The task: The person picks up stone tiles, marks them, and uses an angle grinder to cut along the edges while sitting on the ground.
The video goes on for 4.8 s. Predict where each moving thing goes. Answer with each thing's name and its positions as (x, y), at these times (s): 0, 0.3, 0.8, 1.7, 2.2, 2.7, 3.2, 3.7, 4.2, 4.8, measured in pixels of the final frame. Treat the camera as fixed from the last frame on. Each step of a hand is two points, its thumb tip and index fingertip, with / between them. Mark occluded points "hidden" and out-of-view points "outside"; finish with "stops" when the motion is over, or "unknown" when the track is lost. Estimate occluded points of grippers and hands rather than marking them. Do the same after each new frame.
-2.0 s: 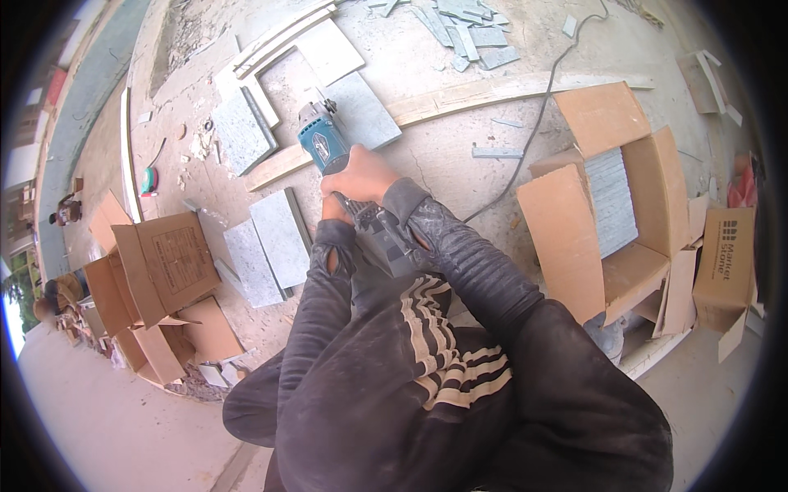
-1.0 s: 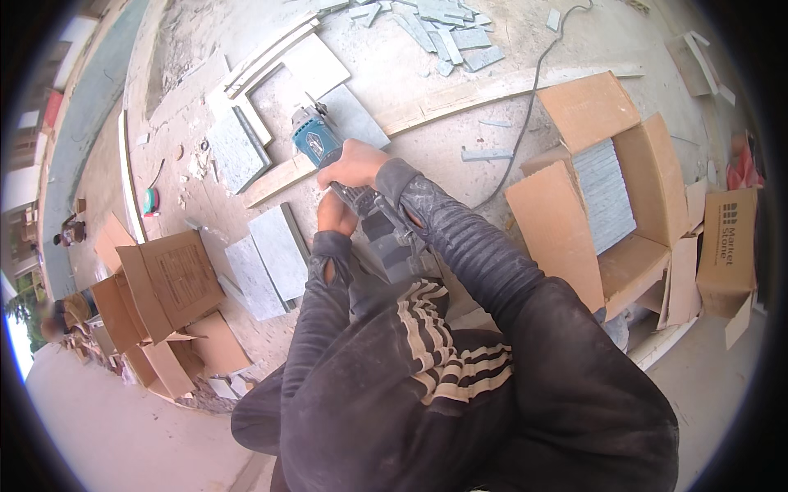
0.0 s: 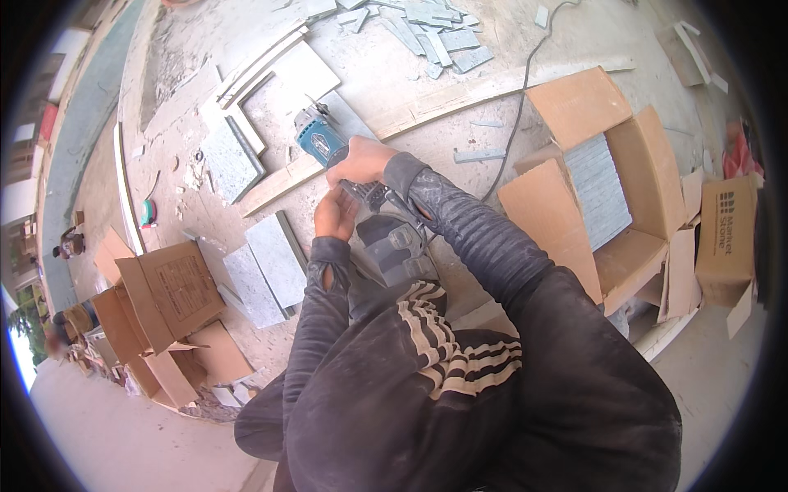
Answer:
teal angle grinder: (324, 143) (348, 169) (330, 128) (301, 143) (322, 157) (393, 194) (457, 186) (442, 177) (444, 170) (435, 161)
blue-grey stone tile: (348, 123) (334, 122) (353, 119) (335, 120) (336, 125) (336, 129) (320, 140) (218, 164) stops
left hand: (335, 186)/(343, 180) (332, 185)/(344, 177) (335, 184)/(344, 179) (333, 192)/(338, 187) (330, 191)/(339, 185) (335, 180)/(343, 177) (327, 176)/(328, 171) (232, 191)/(234, 189) (240, 191)/(239, 197) (296, 307)/(240, 291)
right hand: (334, 185)/(352, 175) (360, 214)/(376, 191) (328, 169)/(347, 158) (315, 180)/(331, 161) (343, 196)/(358, 170) (414, 240)/(419, 205) (471, 237)/(471, 205) (463, 225)/(459, 197) (461, 220)/(460, 194) (452, 202)/(453, 184)

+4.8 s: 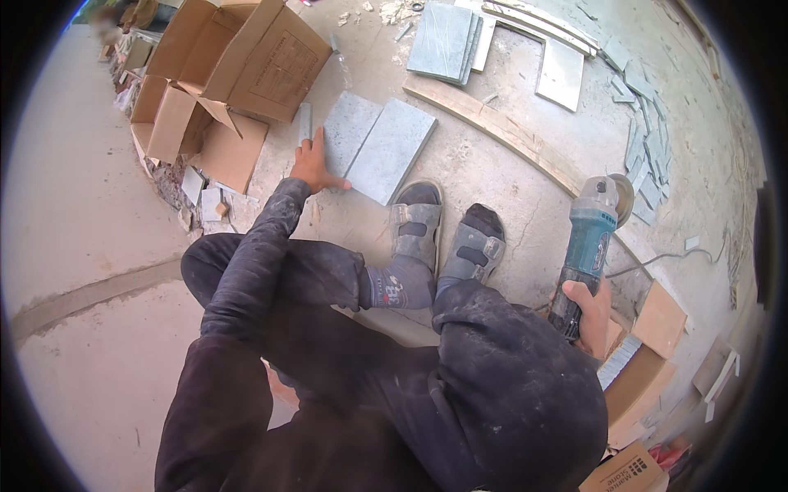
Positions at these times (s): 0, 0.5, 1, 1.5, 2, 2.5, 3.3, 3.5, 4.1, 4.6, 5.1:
teal angle grinder: (587, 248) (588, 247) (610, 264) (618, 271) (616, 265) (616, 266) (613, 260) (613, 261) (604, 248) (554, 179) (507, 148)
speckled blue-grey stone tile: (347, 133) (344, 132) (495, 145) (532, 156) (524, 157) (526, 157) (547, 139) (552, 143) (551, 141) (539, 125) (543, 140)
left hand: (347, 190)/(318, 127) (328, 175)/(309, 123) (454, 184)/(451, 138) (487, 157)/(519, 162) (476, 172)/(487, 174) (482, 182)/(488, 175) (517, 154)/(518, 154) (510, 155)/(512, 157) (508, 161)/(506, 169) (494, 161)/(499, 167) (464, 153)/(474, 156)
right hand: (570, 284)/(573, 271) (570, 282)/(571, 268) (588, 295)/(592, 276) (598, 300)/(601, 286) (597, 297)/(597, 283) (598, 297)/(597, 283) (594, 291)/(596, 275) (593, 292)/(595, 278) (585, 281)/(587, 264) (536, 212)/(539, 198) (478, 182)/(505, 179)

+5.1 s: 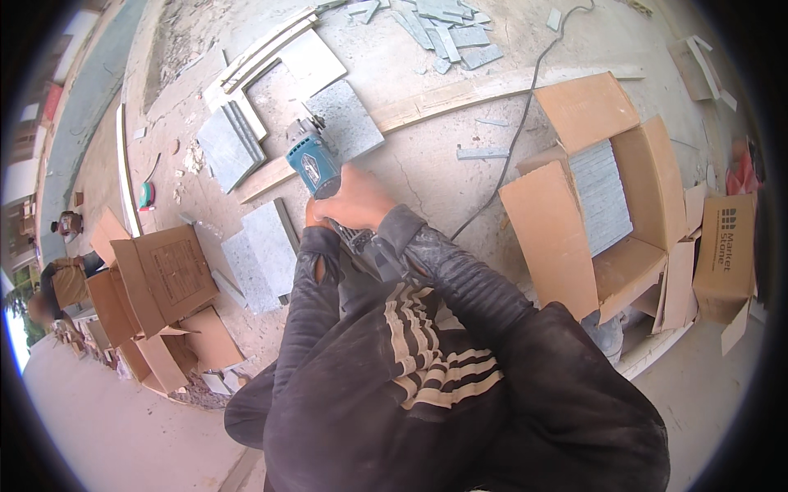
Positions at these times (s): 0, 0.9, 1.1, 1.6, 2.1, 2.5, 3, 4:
teal angle grinder: (316, 167) (314, 161) (306, 151) (316, 154) (321, 150) (326, 144) (333, 152) (340, 136)
left hand: (324, 189)/(333, 182) (324, 184)/(333, 176) (328, 184)/(334, 175) (336, 189)/(338, 179) (331, 181)/(337, 172) (328, 176)/(338, 170) stops
right hand: (319, 215)/(347, 182) (312, 206)/(343, 179) (310, 194)/(336, 170) (327, 199)/(348, 177) (321, 194)/(346, 170) (340, 191)/(360, 163) (339, 198)/(362, 178) (345, 179)/(365, 168)

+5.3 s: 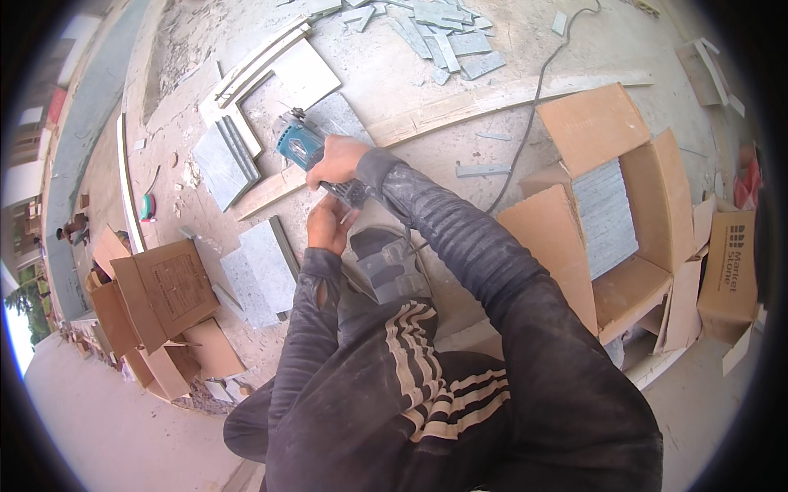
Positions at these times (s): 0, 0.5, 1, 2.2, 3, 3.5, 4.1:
teal angle grinder: (304, 148) (339, 170) (410, 219) (436, 192) (433, 188) (430, 189) (459, 165)
speckled blue-grey stone tile: (339, 124) (342, 128) (337, 136) (213, 169) stops
smooth blue-grey stone tile: (268, 264) (268, 264) (268, 264) (268, 264) (268, 264) (262, 261) (325, 169)
left hand: (329, 198)/(339, 189) (329, 188)/(341, 183) (337, 179)/(346, 178) (234, 196)/(234, 200) (271, 287)/(250, 290) (290, 286)/(267, 275) (296, 199)/(344, 165)
right hand: (315, 188)/(334, 169) (361, 221)/(377, 186) (427, 271)/(435, 230) (449, 246)/(452, 214) (444, 233)/(447, 208) (442, 233)/(443, 208) (468, 218)/(469, 193)

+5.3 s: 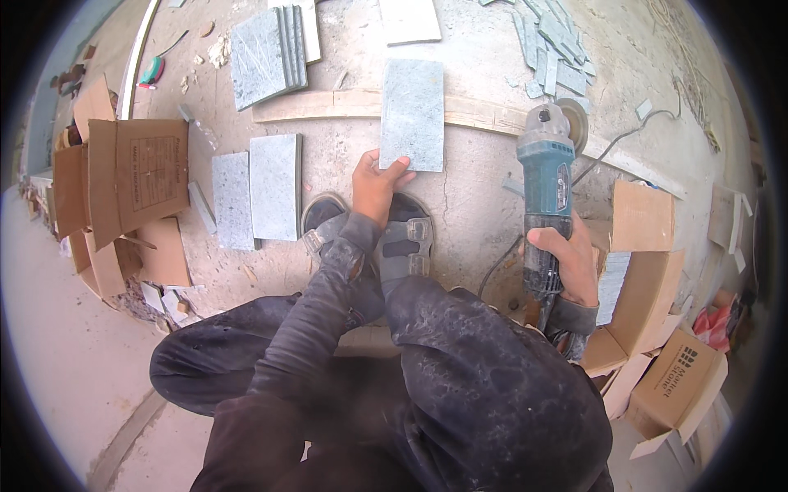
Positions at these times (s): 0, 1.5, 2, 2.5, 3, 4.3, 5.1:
teal angle grinder: (548, 184) (567, 197) (561, 193) (565, 189) (556, 181) (384, 119) (381, 129)
smooth blue-grey stone tile: (412, 114) (439, 135) (433, 133) (406, 101) (420, 90) stops
left hand: (402, 155)/(394, 151) (430, 185)/(372, 142) (406, 188)/(398, 164) (387, 131)/(385, 132) (407, 121)/(408, 123) (364, 143)/(378, 139) (365, 139)/(379, 135)
right hand: (536, 233)/(538, 209) (556, 238)/(555, 222) (549, 237)/(550, 218) (550, 234)/(552, 216) (543, 228)/(545, 205) (369, 176)/(405, 154) (362, 182)/(399, 160)

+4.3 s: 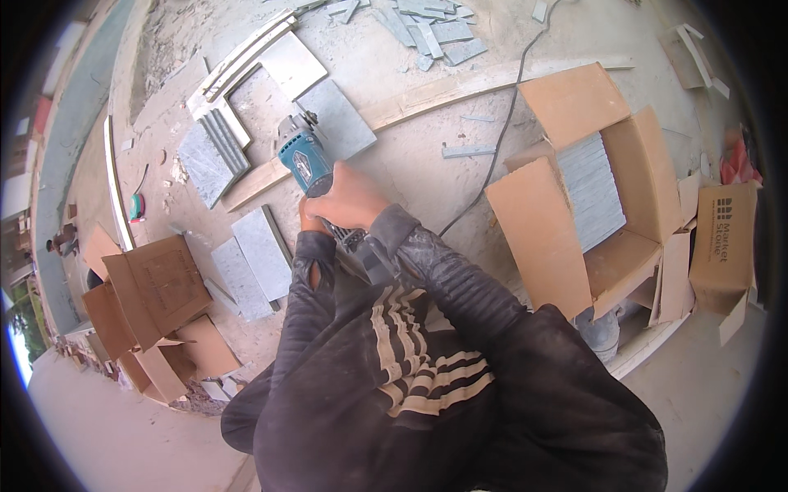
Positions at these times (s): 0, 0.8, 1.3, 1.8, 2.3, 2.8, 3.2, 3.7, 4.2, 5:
teal angle grinder: (307, 162) (309, 172) (304, 159) (303, 144) (317, 160) (313, 142) (332, 157) (318, 129) (341, 148) (294, 132)
left hand: (318, 188)/(327, 178) (317, 184)/(327, 176) (319, 182)/(329, 174) (327, 178)/(333, 171) (323, 181)/(331, 173) (323, 177)/(332, 172) (328, 176)/(337, 170) (326, 174)/(333, 171) (328, 170)/(336, 168) (320, 180)/(329, 179)
right hand: (315, 211)/(342, 179) (312, 218)/(341, 187) (308, 205)/(337, 176) (312, 187)/(335, 168) (325, 207)/(348, 181) (326, 185)/(348, 165) (342, 206)/(365, 181) (325, 170)/(346, 158) (346, 195)/(368, 171) (310, 172)/(329, 145)

